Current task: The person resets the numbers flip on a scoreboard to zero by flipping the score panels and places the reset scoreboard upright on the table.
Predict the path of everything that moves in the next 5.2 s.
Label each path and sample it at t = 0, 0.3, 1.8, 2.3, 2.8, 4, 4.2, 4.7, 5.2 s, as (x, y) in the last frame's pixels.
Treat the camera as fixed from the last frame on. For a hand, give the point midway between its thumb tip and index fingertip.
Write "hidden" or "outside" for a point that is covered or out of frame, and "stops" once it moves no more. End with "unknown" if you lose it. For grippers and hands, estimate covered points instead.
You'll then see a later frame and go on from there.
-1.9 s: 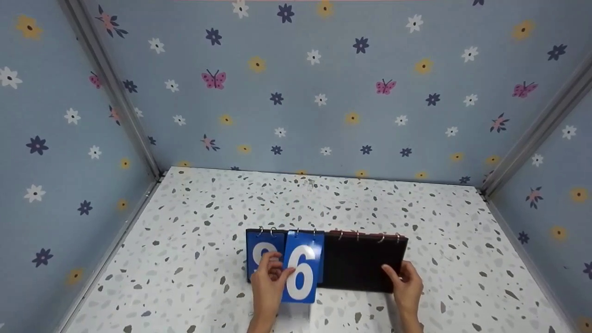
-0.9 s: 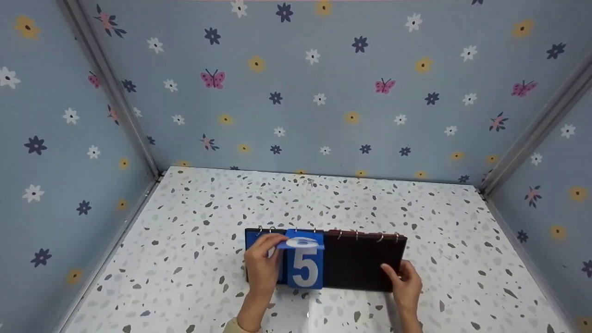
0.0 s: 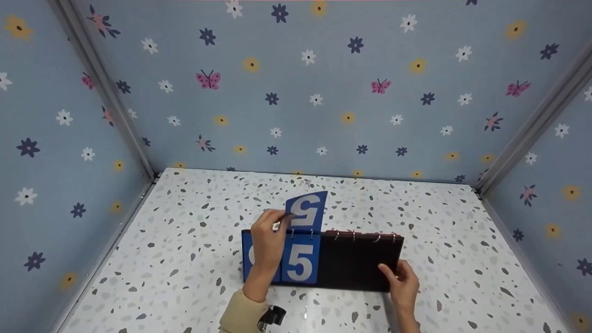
blue number 5 score card: (301, 259) (301, 259) (301, 259) (301, 259) (304, 262) (299, 271) (299, 270) (301, 249) (305, 215)
left hand: (285, 209) (285, 198) (279, 243) (283, 256) (286, 259) (277, 259) (278, 260) (279, 239) (284, 212)

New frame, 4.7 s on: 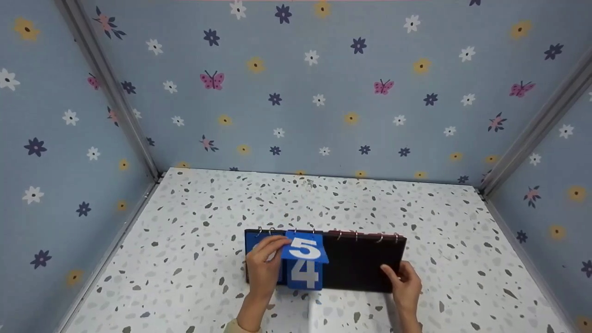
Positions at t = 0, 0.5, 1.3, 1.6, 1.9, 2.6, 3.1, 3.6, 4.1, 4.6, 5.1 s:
blue number 5 score card: (304, 248) (308, 215) (305, 203) hidden hidden hidden hidden hidden hidden hidden hidden
blue number 4 score card: (304, 272) (304, 272) (304, 272) (304, 272) (304, 272) (304, 272) (304, 272) (303, 260) (300, 263) (300, 267) (305, 258)
left hand: (281, 238) (287, 211) (287, 197) (286, 199) (284, 209) (281, 245) (285, 257) (285, 259) (281, 261) (283, 257) (283, 255)

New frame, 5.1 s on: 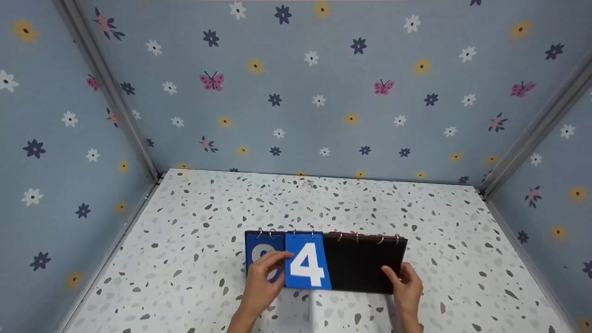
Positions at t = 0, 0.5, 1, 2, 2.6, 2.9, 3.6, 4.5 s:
blue number 4 score card: (306, 262) (305, 233) (306, 208) hidden hidden hidden hidden hidden
left hand: (283, 257) (283, 228) (287, 202) (282, 199) (282, 225) (281, 243) (288, 258) (282, 260)

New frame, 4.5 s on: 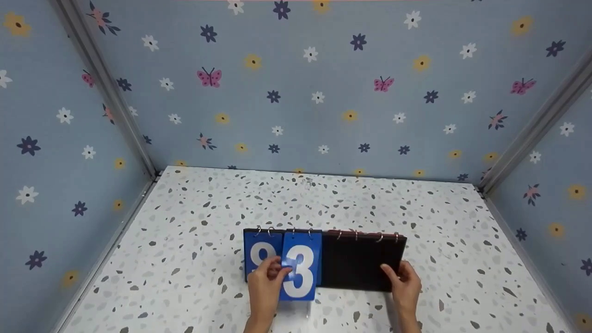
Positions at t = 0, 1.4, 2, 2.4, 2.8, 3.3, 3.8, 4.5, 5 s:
blue number 3 score card: (300, 266) (304, 232) (306, 204) (305, 201) (305, 213) hidden hidden hidden hidden
left hand: (280, 259) (281, 227) (288, 197) (288, 194) (287, 195) (280, 206) (281, 240) (287, 256) (285, 259)

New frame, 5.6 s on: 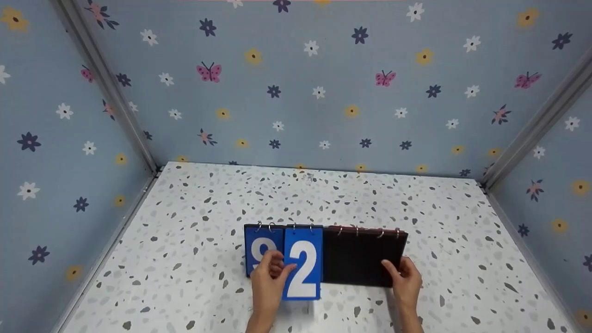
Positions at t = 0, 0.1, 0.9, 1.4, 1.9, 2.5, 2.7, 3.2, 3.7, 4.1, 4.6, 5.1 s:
blue number 2 score card: (302, 264) (303, 264) (306, 236) (308, 200) (304, 197) (305, 211) hidden hidden hidden hidden hidden hidden
left hand: (284, 256) (286, 257) (282, 228) (287, 195) (286, 191) (285, 197) (284, 200) (279, 225) (283, 243) (288, 252) (284, 255) (277, 245)

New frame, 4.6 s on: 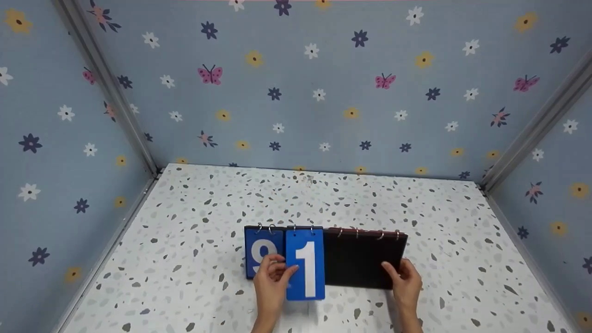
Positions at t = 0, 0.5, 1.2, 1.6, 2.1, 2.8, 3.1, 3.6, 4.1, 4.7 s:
blue number 1 score card: (304, 265) (303, 261) (307, 220) (306, 201) (303, 199) hidden hidden hidden hidden hidden
left hand: (285, 257) (277, 247) (284, 213) (288, 193) (287, 192) (277, 198) (263, 211) (247, 237) (248, 250) (247, 251)

